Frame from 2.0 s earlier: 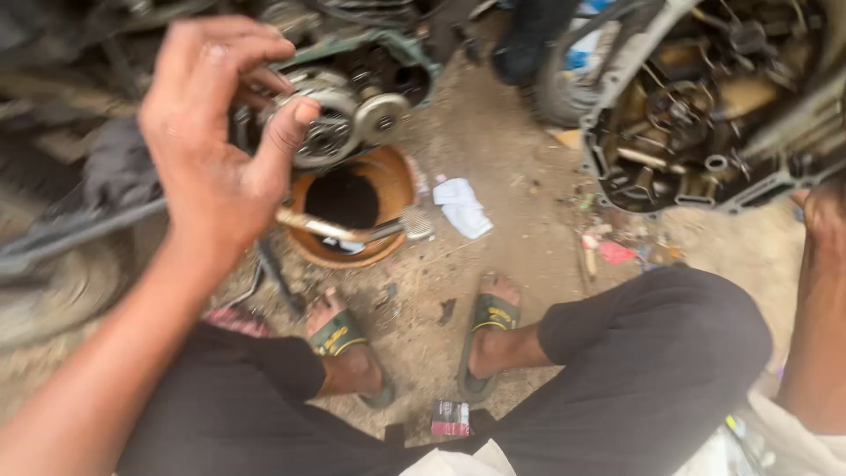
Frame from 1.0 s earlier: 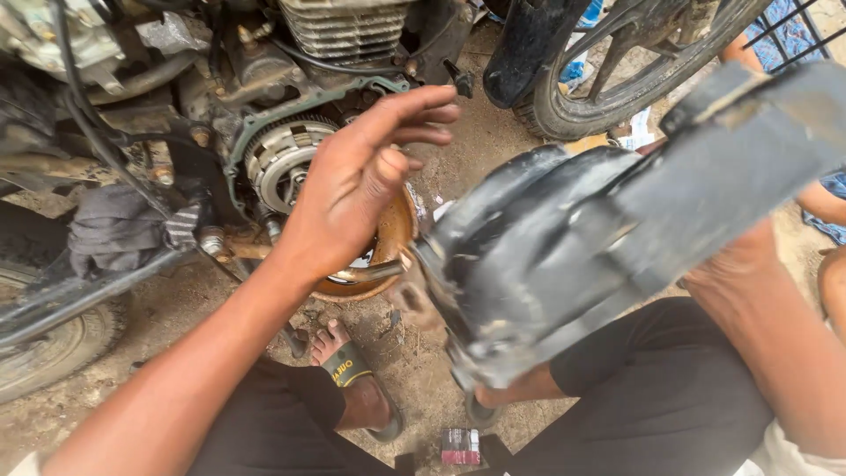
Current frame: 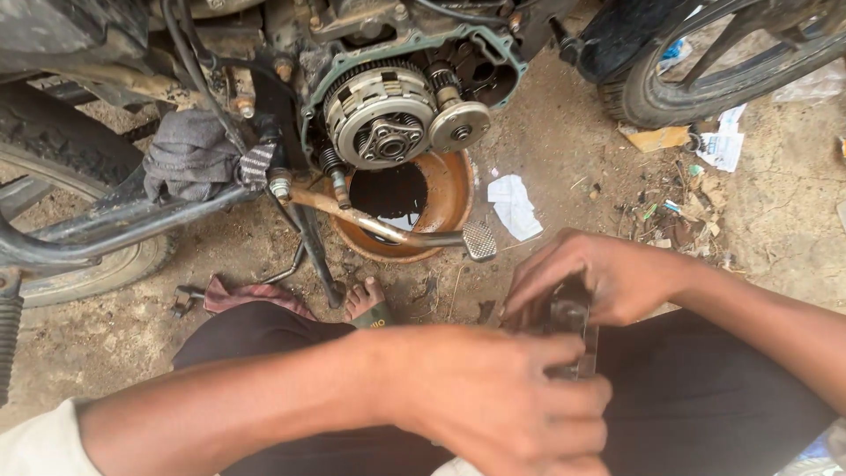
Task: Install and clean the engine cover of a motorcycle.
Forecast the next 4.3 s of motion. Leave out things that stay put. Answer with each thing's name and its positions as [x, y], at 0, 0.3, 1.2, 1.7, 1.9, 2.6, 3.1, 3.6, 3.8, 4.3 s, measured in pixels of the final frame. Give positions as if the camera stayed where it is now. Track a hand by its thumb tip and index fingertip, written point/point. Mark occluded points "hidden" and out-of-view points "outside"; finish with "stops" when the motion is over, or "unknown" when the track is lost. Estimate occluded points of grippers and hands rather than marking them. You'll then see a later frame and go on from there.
black Honda engine cover: [562, 337] [533, 313] [546, 370] [537, 336] [533, 317] [528, 215] [493, 112] [458, 103] [460, 110] [474, 104]
left hand: [554, 458]/[564, 432] [550, 435]/[548, 407] [505, 411]/[512, 391] [466, 315]/[446, 320] [461, 312]/[446, 341] [423, 335]/[339, 233] [289, 179]/[272, 172] [286, 137]/[295, 156] [299, 139]/[299, 164] [356, 214]/[325, 163]
right hand: [563, 334]/[508, 315] [564, 318]/[513, 263] [649, 417]/[587, 325] [624, 356]/[601, 301] [600, 320]/[600, 245] [720, 200]/[718, 142] [618, 179]/[662, 54] [577, 147]/[598, 64] [572, 161]/[584, 78] [582, 128]/[582, 67]

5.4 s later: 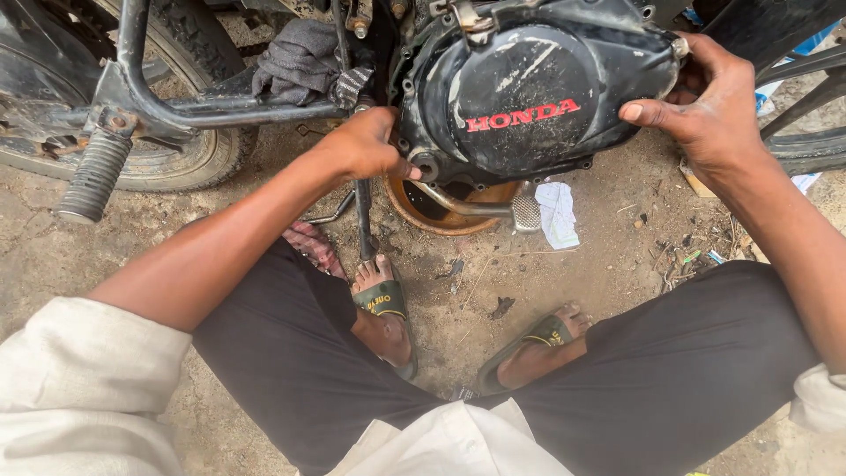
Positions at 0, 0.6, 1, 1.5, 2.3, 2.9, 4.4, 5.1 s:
black Honda engine cover: [531, 93] [522, 101] [518, 101] [513, 98] [513, 101] [515, 93] [517, 105] [492, 106]
left hand: [413, 174]/[406, 139] [414, 170]/[392, 114] [414, 172]/[385, 110] [411, 178]/[390, 119] [397, 174]/[382, 97] [418, 163]/[394, 125] [420, 157]/[398, 112] [393, 128]/[376, 140]
right hand: [624, 113]/[644, 48] [602, 143]/[634, 48] [595, 155]/[631, 62] [590, 139]/[619, 57] [593, 148]/[617, 66] [594, 135]/[619, 66] [594, 159]/[626, 82] [561, 148]/[594, 77]

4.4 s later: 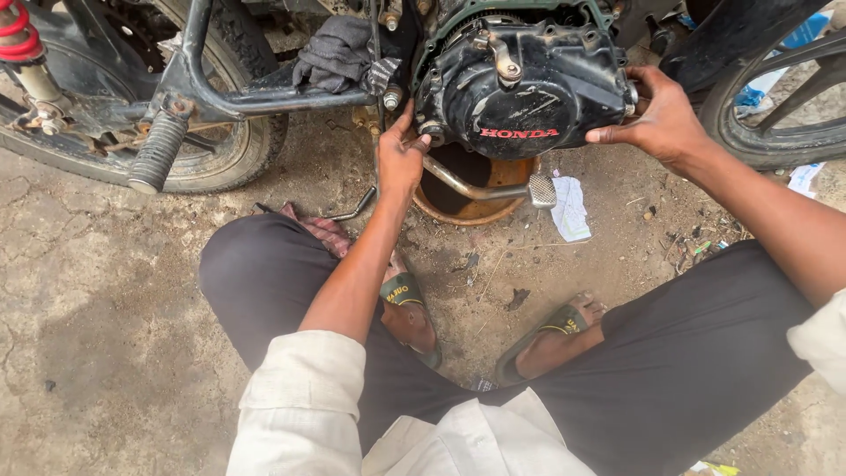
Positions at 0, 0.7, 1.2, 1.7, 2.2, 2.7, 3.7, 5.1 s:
black Honda engine cover: [522, 90] [499, 91] [495, 91] [496, 95] [495, 97] [505, 97] [511, 100] [513, 97]
left hand: [430, 139]/[411, 97] [406, 111]/[389, 125] [403, 108]/[382, 117] [401, 114]/[385, 118] [403, 120]/[406, 127] [413, 121]/[415, 125] [421, 127]/[418, 126] [419, 126]/[429, 134]
right hand: [593, 140]/[622, 70] [563, 129]/[593, 65] [559, 134]/[590, 64] [558, 136]/[591, 71] [556, 136]/[598, 68] [549, 129]/[585, 88] [554, 130]/[590, 94] [589, 92]/[591, 81]

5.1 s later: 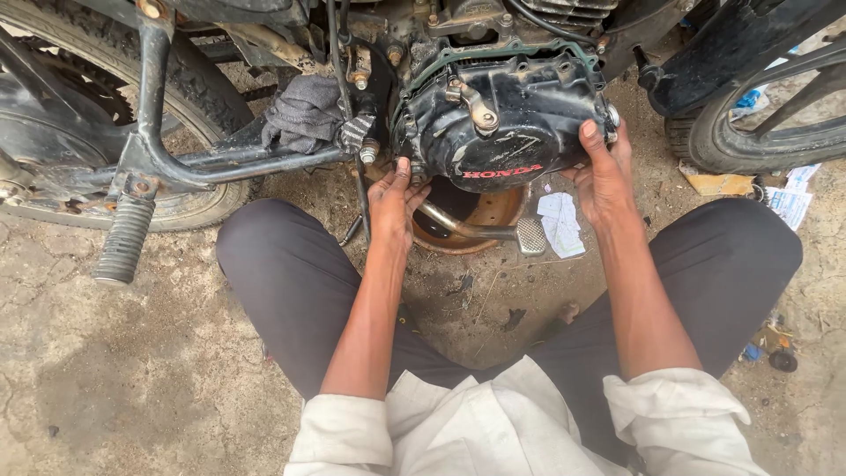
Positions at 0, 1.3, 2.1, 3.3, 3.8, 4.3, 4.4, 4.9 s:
right hand: [591, 127]/[592, 103] [593, 129]/[601, 106] [598, 125]/[607, 104] [597, 127]/[611, 106] stops

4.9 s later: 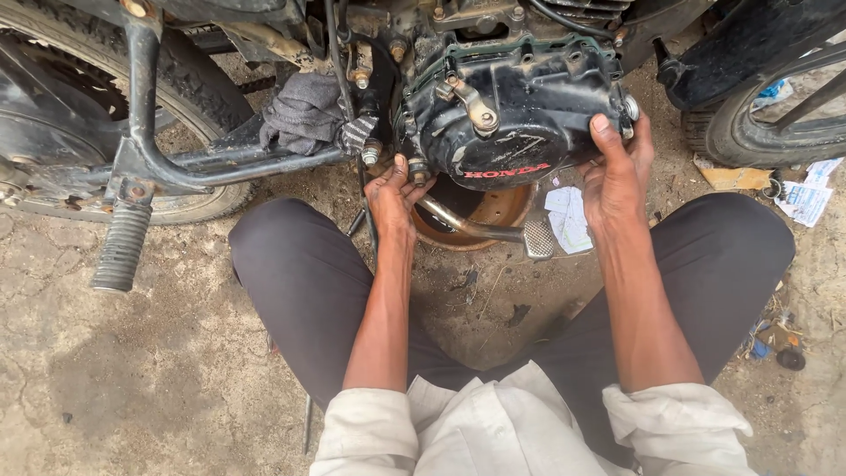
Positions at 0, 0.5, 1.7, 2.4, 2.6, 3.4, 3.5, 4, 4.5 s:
black Honda engine cover: [513, 119] [511, 121] [516, 114] [517, 108] [519, 103] [511, 88] stops
left hand: [400, 155]/[415, 158] [400, 155]/[415, 161] [400, 157]/[411, 157] [403, 155]/[411, 155] [404, 157]/[405, 156] [405, 153]/[405, 152] [411, 152]/[409, 152] [407, 150]/[404, 147] [408, 141]/[403, 140]
right hand: [599, 124]/[614, 101] [598, 124]/[611, 104] [602, 120]/[615, 97] [605, 117]/[614, 95] [609, 117]/[618, 92] [471, 268]/[499, 242] [468, 242]/[493, 212] [451, 272]/[466, 252] [421, 312]/[450, 282]

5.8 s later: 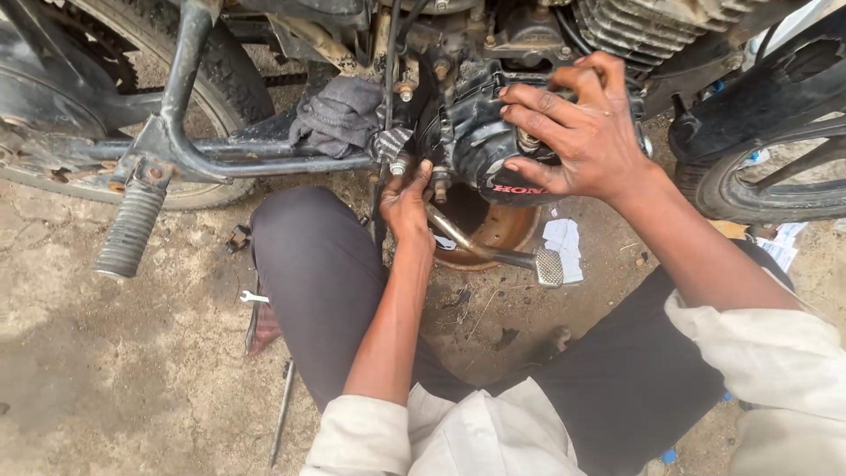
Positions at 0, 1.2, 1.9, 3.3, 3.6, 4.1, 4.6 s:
left hand: [427, 166]/[412, 165] [419, 152]/[413, 145] [445, 149]/[406, 135] [489, 179]/[429, 143] [405, 179]/[354, 111] [334, 273]/[332, 264] [371, 340]/[366, 331]
right hand: [505, 169]/[507, 114] [479, 242]/[510, 220] [461, 226]/[485, 199] [541, 221]/[525, 201] [599, 224]/[576, 209] [640, 245]/[622, 231] unknown

